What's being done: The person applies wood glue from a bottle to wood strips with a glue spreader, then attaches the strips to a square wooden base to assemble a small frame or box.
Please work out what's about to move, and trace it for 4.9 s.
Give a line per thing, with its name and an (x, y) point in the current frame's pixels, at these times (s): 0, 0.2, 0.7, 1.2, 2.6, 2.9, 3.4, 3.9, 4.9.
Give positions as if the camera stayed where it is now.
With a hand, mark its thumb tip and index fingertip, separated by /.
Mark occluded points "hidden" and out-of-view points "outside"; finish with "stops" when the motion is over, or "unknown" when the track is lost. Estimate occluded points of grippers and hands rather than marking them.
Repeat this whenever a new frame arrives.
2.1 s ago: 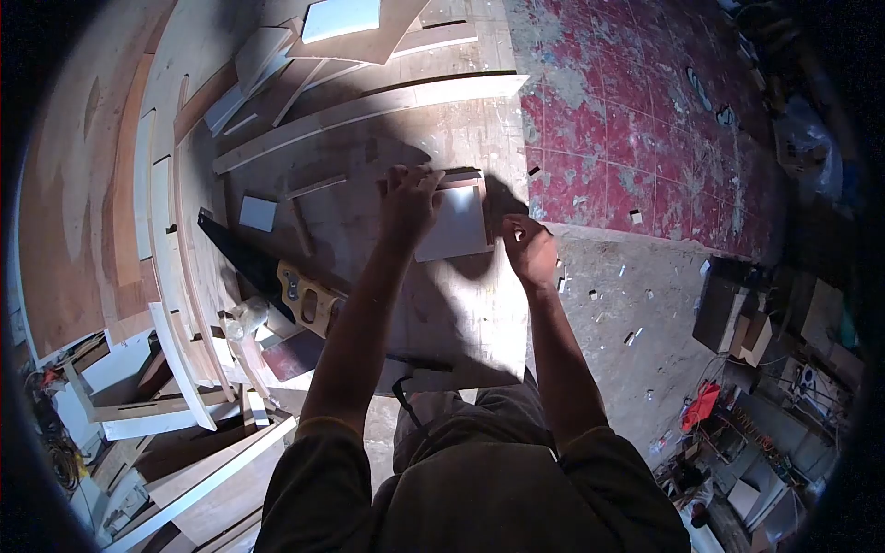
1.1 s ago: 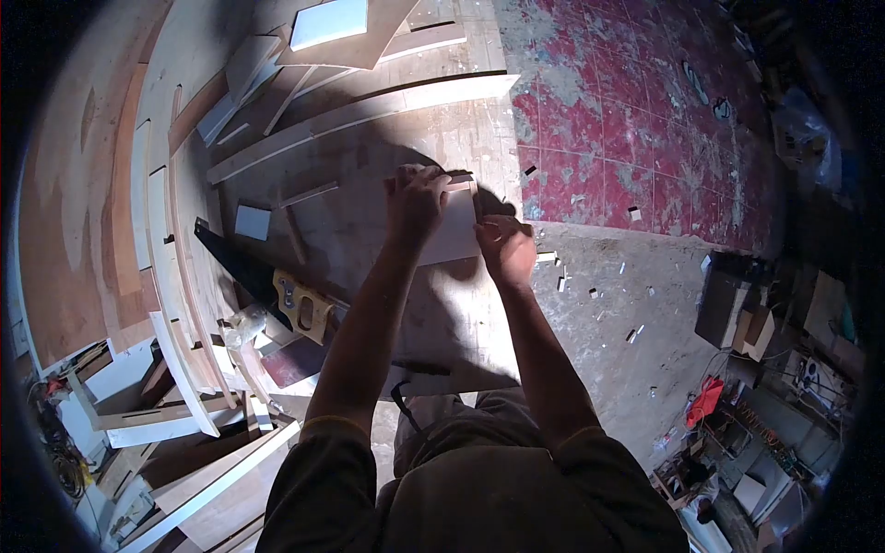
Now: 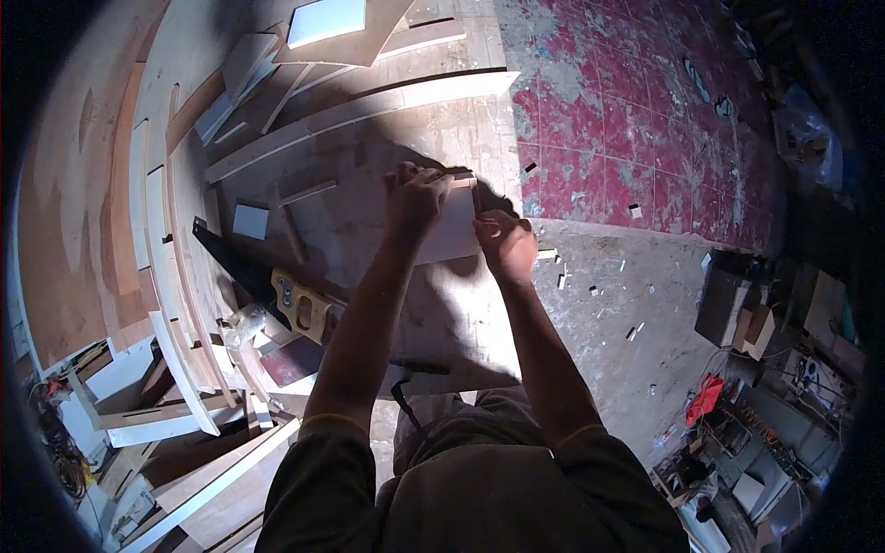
short thin wood strip: (306, 192) (306, 192) (306, 192) (306, 192) (306, 192) (306, 200) (411, 174) (526, 243) (528, 258)
short thin wood strip: (292, 235) (292, 235) (292, 235) (292, 235) (284, 221) (287, 222) (333, 221) (385, 222) (385, 220)
left hand: (447, 186)/(447, 179) (446, 189)/(447, 175) (390, 182)/(385, 161) (288, 231)/(279, 224) (292, 221)/(276, 222) (295, 218)/(288, 224) (331, 228)/(322, 227) (386, 223)/(379, 217) (389, 212)/(382, 213)
right hand: (480, 223)/(487, 216) (480, 222)/(487, 217) (503, 219)/(506, 213) (505, 238)/(506, 228) (327, 209)/(322, 190) (316, 197)/(315, 189) (421, 182)/(422, 173) (529, 263)/(539, 254) (530, 280)/(538, 271)

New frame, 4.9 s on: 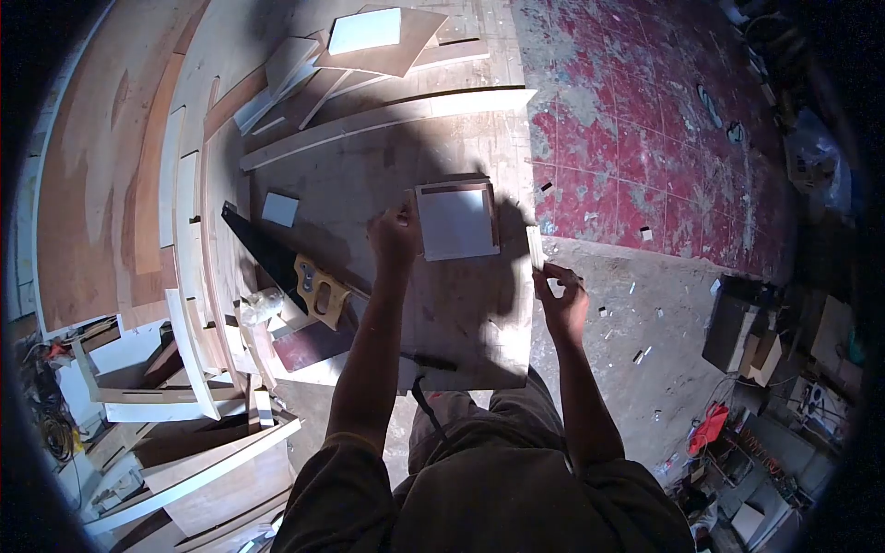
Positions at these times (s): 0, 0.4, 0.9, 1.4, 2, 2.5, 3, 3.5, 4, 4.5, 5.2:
short thin wood strip: (536, 256) (538, 257) (542, 259) (540, 258) (537, 259) (538, 262) (476, 252) (454, 246) (453, 251) (497, 245) (480, 238)
short thin wood strip: (408, 216) (416, 215) (419, 216) (420, 217) (420, 219) (420, 220) (422, 222) (422, 222) (422, 222) (420, 220) (386, 221)
left hand: (412, 208)/(405, 209) (419, 211)/(414, 212) (420, 207)/(415, 210) (420, 204)/(415, 207) (424, 212)/(417, 209) (422, 211)/(418, 212) (388, 223)/(387, 225) (374, 241)/(373, 241) (376, 241)/(374, 241) (424, 222)/(411, 226) (394, 227)/(387, 229)
right hand: (538, 275)/(546, 268) (539, 277)/(548, 270) (543, 277)/(550, 270) (541, 277)/(549, 271) (537, 278)/(545, 271) (538, 280)/(545, 273) (492, 259)/(493, 250) (472, 249)/(470, 241) (467, 253)/(467, 246) (509, 254)/(508, 243) (490, 247)/(491, 239)

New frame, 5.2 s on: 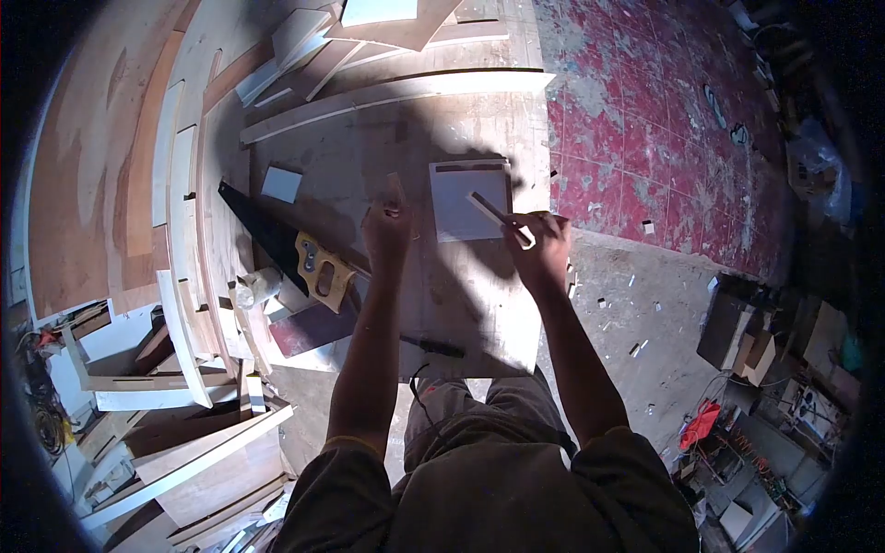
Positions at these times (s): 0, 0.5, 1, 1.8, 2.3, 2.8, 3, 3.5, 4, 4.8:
short thin wood strip: (499, 218) (440, 207) (428, 203) (433, 199) stops
short thin wood strip: (397, 198) (375, 204) (369, 198) (379, 210) stops
left hand: (406, 205)/(397, 207) (380, 210)/(369, 215) (401, 198)/(393, 196) (435, 184)/(429, 181) (436, 184)/(429, 177) (435, 185)/(429, 176) (438, 185)/(428, 175) (441, 197)/(425, 193) (440, 199)/(430, 195) (445, 202)/(426, 188)
right hand: (509, 229)/(511, 220) (441, 222)/(450, 218) (430, 217)/(442, 214) (435, 207)/(448, 205) (513, 228)/(518, 224) (536, 227)/(537, 226) (536, 227)/(539, 226) (541, 224)/(545, 223) (535, 221)/(538, 218) (504, 211)/(520, 194)

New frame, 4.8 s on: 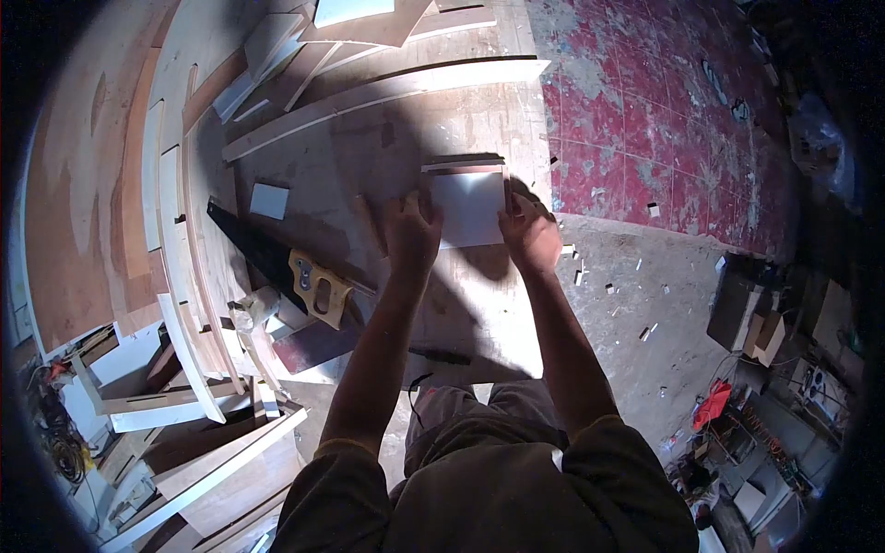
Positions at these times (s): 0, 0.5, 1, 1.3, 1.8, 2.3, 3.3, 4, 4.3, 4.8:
short thin wood strip: (372, 224) (372, 224) (372, 224) (372, 224) (372, 224) (372, 224) (467, 237) stops
left hand: (440, 209)/(419, 194) (436, 211)/(424, 200) (434, 206)/(423, 200) (435, 206)/(423, 201) (433, 202)/(421, 200) (360, 212)/(334, 215) (461, 245)/(460, 234) (469, 243)/(468, 234) (472, 245)/(471, 236) (419, 242)/(417, 223)
right hand: (504, 214)/(519, 194) (505, 215)/(514, 194) (504, 213)/(513, 195) (504, 214)/(513, 198) (509, 206)/(526, 192) (559, 216)/(565, 211) (570, 243)/(569, 237) (568, 244)/(569, 240) (547, 244)/(550, 234) (488, 252)/(484, 229)

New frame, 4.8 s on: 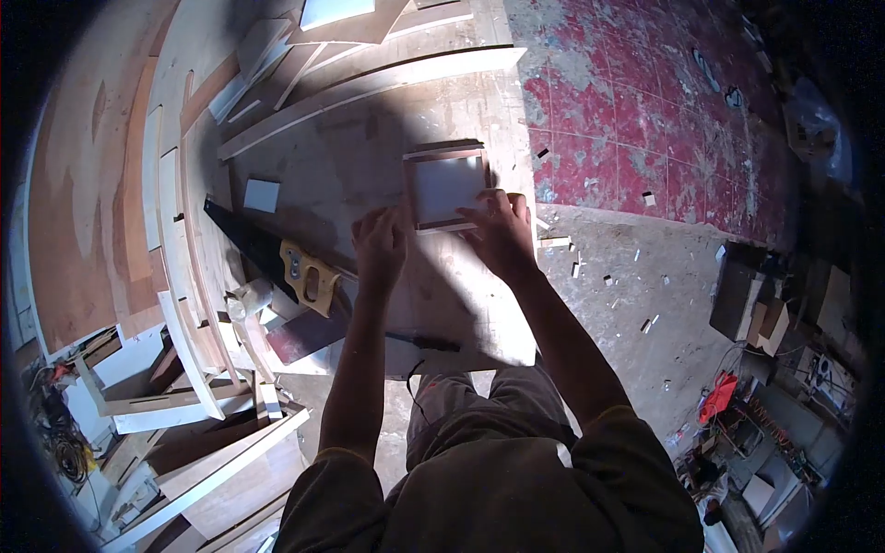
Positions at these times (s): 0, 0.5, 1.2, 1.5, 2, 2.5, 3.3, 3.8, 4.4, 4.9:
left hand: (402, 227)/(398, 208) (416, 238)/(418, 216) (417, 233)/(418, 217) (416, 230)/(418, 218) (417, 236)/(419, 219) (422, 237)/(419, 218) (415, 233)/(407, 223) stops
right hand: (469, 234)/(463, 210) (448, 229)/(446, 219) (450, 228)/(447, 218) (451, 229)/(448, 219) (454, 232)/(453, 225) (455, 229)/(451, 218) (511, 203)/(516, 193) (501, 207)/(505, 198) stops

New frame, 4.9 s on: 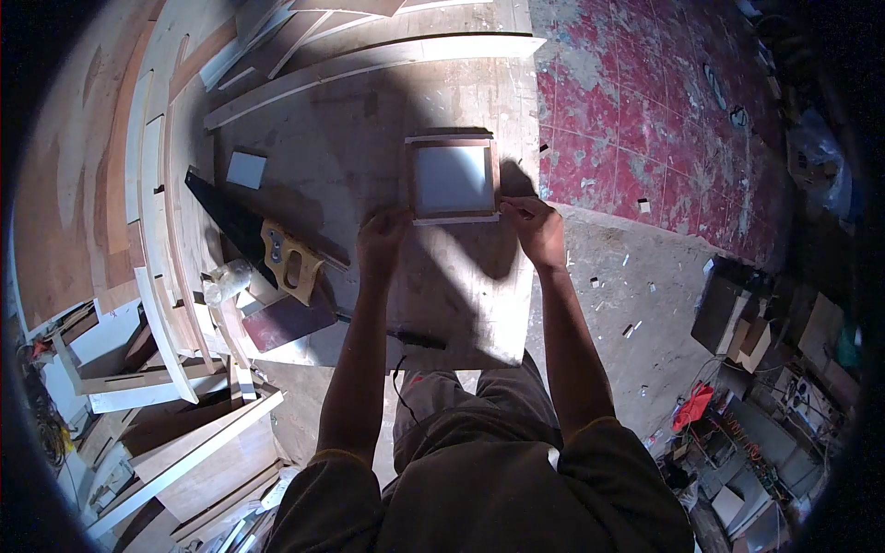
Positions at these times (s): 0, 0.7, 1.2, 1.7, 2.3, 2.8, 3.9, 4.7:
left hand: (407, 218)/(403, 213) (408, 218)/(405, 213) (409, 218)/(406, 212) (410, 218)/(408, 211) (401, 204)/(397, 199) (408, 194)/(406, 187) (407, 199)/(402, 187) (409, 200)/(407, 195)

